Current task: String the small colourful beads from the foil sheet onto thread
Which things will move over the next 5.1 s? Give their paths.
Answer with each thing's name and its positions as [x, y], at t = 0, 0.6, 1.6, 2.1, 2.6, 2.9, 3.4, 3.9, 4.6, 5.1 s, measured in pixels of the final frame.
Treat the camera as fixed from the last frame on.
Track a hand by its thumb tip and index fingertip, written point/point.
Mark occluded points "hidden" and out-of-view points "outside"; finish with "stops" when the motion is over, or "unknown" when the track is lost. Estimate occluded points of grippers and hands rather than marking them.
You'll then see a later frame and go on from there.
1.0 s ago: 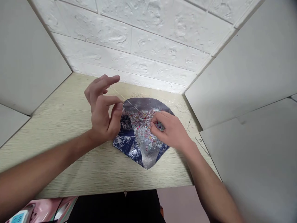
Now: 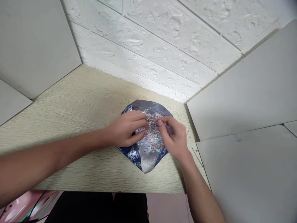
left hand: [146, 132]/[147, 132] [147, 137]/[146, 138] [148, 138]/[150, 136] [147, 138]/[145, 140] [152, 130]/[154, 131] [152, 123]/[152, 125] [152, 123]/[153, 124] [152, 123]/[151, 126] [153, 129]/[151, 132] [153, 130]/[150, 133]
right hand: [160, 124]/[156, 124] [156, 125]/[154, 125] [155, 125]/[153, 126] [155, 126]/[152, 127] [159, 125]/[156, 120] [161, 125]/[158, 118] [160, 126]/[158, 121] [163, 124]/[165, 136] [159, 127]/[162, 132] [157, 125]/[157, 128]

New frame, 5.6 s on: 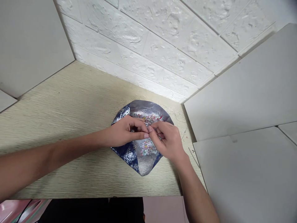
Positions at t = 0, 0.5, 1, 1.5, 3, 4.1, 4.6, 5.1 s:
thin beading thread: [148, 127] [146, 128] [146, 128] [145, 129] [144, 131] stops
left hand: [150, 136]/[148, 139] [150, 146]/[150, 150] [151, 146]/[149, 149] [149, 149]/[147, 152] [146, 153]/[146, 156] [146, 154]/[146, 158] [146, 153]/[146, 157] [145, 154]/[143, 158]
right hand: [151, 129]/[151, 133] [149, 131]/[148, 134] [149, 131]/[148, 135] [148, 132]/[148, 137] [147, 132]/[150, 139] [146, 133]/[150, 140] stops

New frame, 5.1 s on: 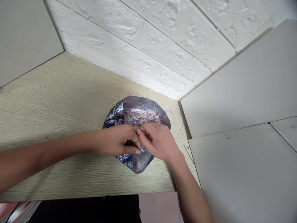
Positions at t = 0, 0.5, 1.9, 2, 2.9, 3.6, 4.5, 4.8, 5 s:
thin beading thread: [137, 130] [138, 128] [138, 128] [139, 128] [144, 128] [145, 132] stops
left hand: [139, 152]/[137, 156] [140, 150]/[141, 153] [139, 150]/[139, 154] [140, 150]/[141, 154] [143, 132]/[142, 135] [142, 132]/[143, 129] [142, 128]/[141, 131] [143, 131]/[144, 127] [143, 131]/[143, 127]
right hand: [140, 132]/[145, 139] [140, 130]/[145, 136] [141, 130]/[145, 137] [141, 130]/[144, 137] [147, 126]/[149, 133] [147, 135]/[150, 142] [149, 137]/[154, 145] stops

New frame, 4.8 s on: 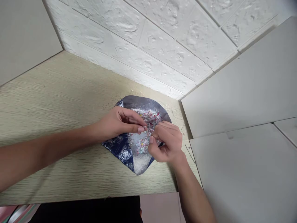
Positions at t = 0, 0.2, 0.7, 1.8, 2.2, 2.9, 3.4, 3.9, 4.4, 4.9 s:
thin beading thread: [149, 133] [149, 133] [147, 134] [146, 133] [147, 131] [144, 128] [147, 126] [152, 123] [150, 125] [150, 127]
left hand: [145, 131]/[146, 127] [144, 131]/[145, 128] [145, 133]/[143, 129] [145, 134]/[145, 130] [145, 131]/[147, 129] [145, 130]/[145, 128] [145, 127]/[145, 126] [143, 124]/[147, 121] [142, 128]/[144, 123] [143, 130]/[143, 126]
right hand: [153, 138]/[157, 146] [153, 138]/[158, 146] [151, 136]/[156, 145] [147, 137]/[153, 144] [150, 134]/[155, 143] [147, 130]/[151, 135] [149, 127]/[151, 133] [155, 128]/[155, 134] [154, 129]/[153, 135] [154, 131]/[154, 138]

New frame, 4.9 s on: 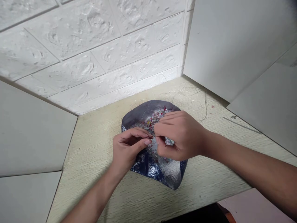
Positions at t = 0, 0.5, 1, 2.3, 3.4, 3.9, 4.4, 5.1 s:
thin beading thread: [154, 136] [155, 138] [157, 140] stops
left hand: [151, 141]/[148, 138] [155, 144]/[150, 141] [156, 145]/[155, 142] [155, 144]/[153, 142] [155, 144]/[153, 142] [155, 145]/[153, 142] [155, 145]/[153, 142] [156, 146]/[157, 146]

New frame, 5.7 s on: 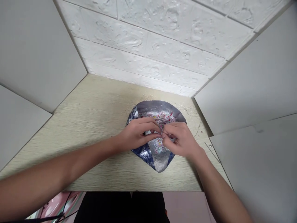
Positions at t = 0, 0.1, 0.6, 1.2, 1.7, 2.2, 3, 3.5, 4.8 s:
thin beading thread: [162, 133] [162, 132] [159, 129] [155, 113] [158, 106] [160, 121] [164, 117] [162, 121] [165, 121]
left hand: [160, 136]/[161, 136] [160, 136]/[162, 136] [160, 135]/[162, 129] [145, 102]/[141, 106] [143, 100]/[141, 101] [157, 124]/[158, 124] [160, 131]/[160, 132] [156, 136]/[155, 136] [160, 123]/[159, 118]
right hand: [164, 135]/[169, 141] [164, 135]/[169, 141] [158, 134]/[167, 141] [168, 123]/[167, 127] [181, 119]/[174, 114] [165, 124]/[159, 124] [168, 120]/[164, 122] [166, 125]/[163, 124] [171, 124]/[168, 125]

